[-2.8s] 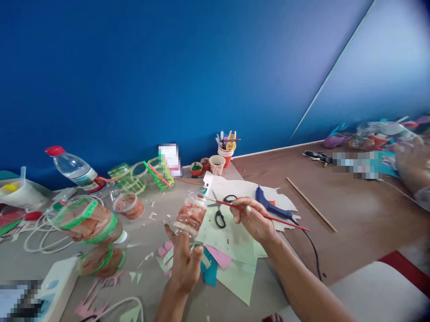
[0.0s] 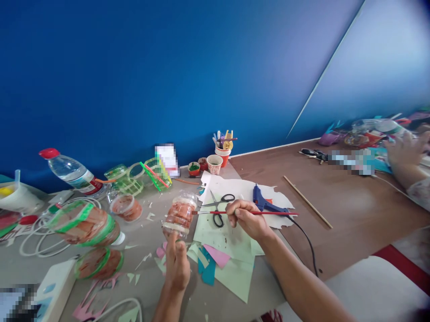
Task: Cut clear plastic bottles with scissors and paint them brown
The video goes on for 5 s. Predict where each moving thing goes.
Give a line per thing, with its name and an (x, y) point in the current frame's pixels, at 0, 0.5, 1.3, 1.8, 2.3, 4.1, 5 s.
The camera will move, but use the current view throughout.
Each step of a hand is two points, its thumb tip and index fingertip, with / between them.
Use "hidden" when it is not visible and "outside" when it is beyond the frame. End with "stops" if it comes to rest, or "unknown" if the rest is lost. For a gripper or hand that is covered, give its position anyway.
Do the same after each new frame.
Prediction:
cut clear plastic bottle piece with brown paint and a pale rim: hidden (178, 214) (178, 214) (178, 213) (180, 213) (190, 214) (191, 215)
long red paintbrush: (245, 213) (245, 213) (249, 220) (247, 222) (242, 222) (248, 212) (261, 214)
right hand: (232, 211)/(226, 215) (231, 211)/(225, 214) (231, 221)/(225, 224) (229, 223)/(221, 228) (229, 223)/(221, 227) (237, 211)/(232, 215) (239, 216)/(235, 222)

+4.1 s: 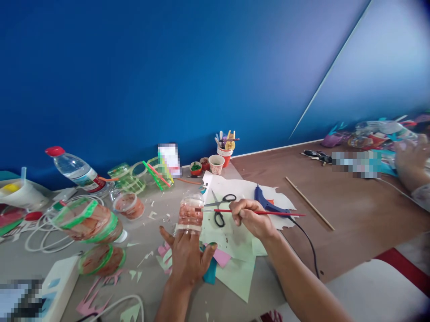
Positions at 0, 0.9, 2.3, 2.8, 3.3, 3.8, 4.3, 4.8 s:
cut clear plastic bottle piece with brown paint and a pale rim: (191, 214) (193, 215) (212, 223) (216, 223) (208, 217) (192, 209) (190, 208) (188, 210)
long red paintbrush: (250, 212) (263, 215) (244, 204) (247, 206) (244, 202) (253, 216) (253, 217) (253, 212)
left hand: (212, 241)/(200, 225) (210, 242)/(204, 234) (229, 265)/(221, 236) (233, 263)/(225, 235) (214, 257)/(211, 228) (204, 237)/(200, 220) (203, 237)/(197, 219) (201, 238)/(195, 216)
right hand: (239, 211)/(234, 215) (241, 216)/(236, 222) (231, 197)/(221, 192) (229, 205)/(219, 195) (236, 202)/(224, 187) (237, 215)/(229, 222) (236, 216)/(229, 223) (237, 208)/(231, 214)

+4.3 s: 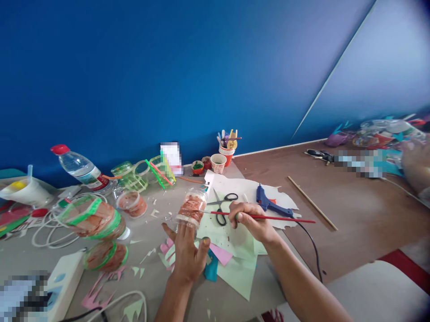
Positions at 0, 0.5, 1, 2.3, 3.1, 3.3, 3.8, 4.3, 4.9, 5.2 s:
long red paintbrush: (255, 216) (256, 211) (259, 209) (254, 218) (255, 219) (257, 217) (257, 211) (258, 212) (258, 216) (258, 216)
left hand: (205, 235)/(200, 217) (204, 237)/(197, 214) (199, 238)/(193, 212) (175, 228)/(182, 211) (182, 228)/(187, 213) (187, 231)/(191, 214) (197, 233)/(197, 217) stops
right hand: (239, 214)/(231, 222) (239, 206)/(233, 212) (242, 202)/(236, 209) (233, 213)/(227, 219) (234, 214)/(226, 219) (238, 210)/(230, 214) (237, 204)/(230, 209) (238, 206)/(231, 210) (236, 209)/(231, 216) (237, 209)/(231, 216)

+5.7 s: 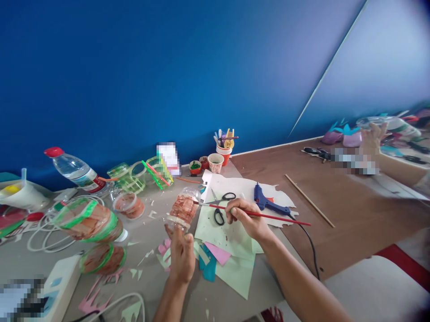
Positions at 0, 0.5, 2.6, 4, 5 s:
cut clear plastic bottle piece with brown paint and a pale rim: (183, 209) hidden (171, 209) hidden (172, 188)
long red paintbrush: (252, 213) (252, 210) (263, 206) (266, 205) (267, 203)
right hand: (231, 208)/(226, 214) (230, 207)/(226, 213) (247, 199)/(240, 197) (246, 198)/(238, 197) (251, 195)/(243, 194)

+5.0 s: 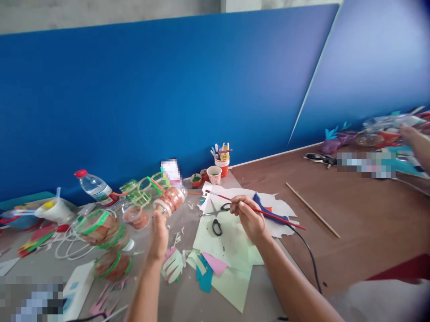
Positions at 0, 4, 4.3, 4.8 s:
cut clear plastic bottle piece with brown paint and a pale rim: (171, 199) (184, 211) (182, 212) (181, 212)
long red paintbrush: (254, 210) (237, 183) (234, 199) (230, 208)
left hand: (155, 208)/(171, 202) (171, 231)/(183, 219) (166, 232)/(182, 214) (164, 231)/(180, 211)
right hand: (238, 203)/(232, 202) (231, 177)/(230, 183) (228, 192)/(225, 197) (223, 201)/(220, 207)

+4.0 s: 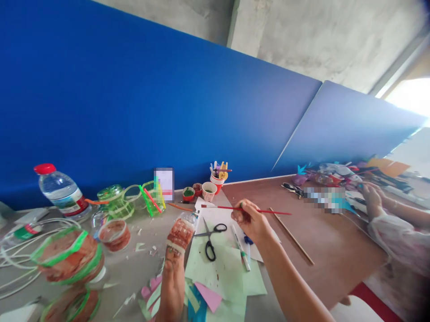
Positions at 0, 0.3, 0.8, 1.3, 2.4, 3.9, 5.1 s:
long red paintbrush: (246, 209) (241, 226) (236, 235) (239, 238) (236, 239) (236, 239) (236, 234)
left hand: (166, 258)/(178, 241) (166, 261)/(180, 236) (165, 260)/(178, 233) (172, 262)/(176, 241) (151, 259)/(170, 236) (140, 257)/(163, 230) (152, 259)/(167, 234)
right hand: (241, 203)/(237, 208) (236, 217)/(231, 222) (230, 227)/(225, 232) (228, 228)/(223, 235) (222, 231)/(218, 237) (222, 233)/(217, 239) (234, 228)/(227, 232)

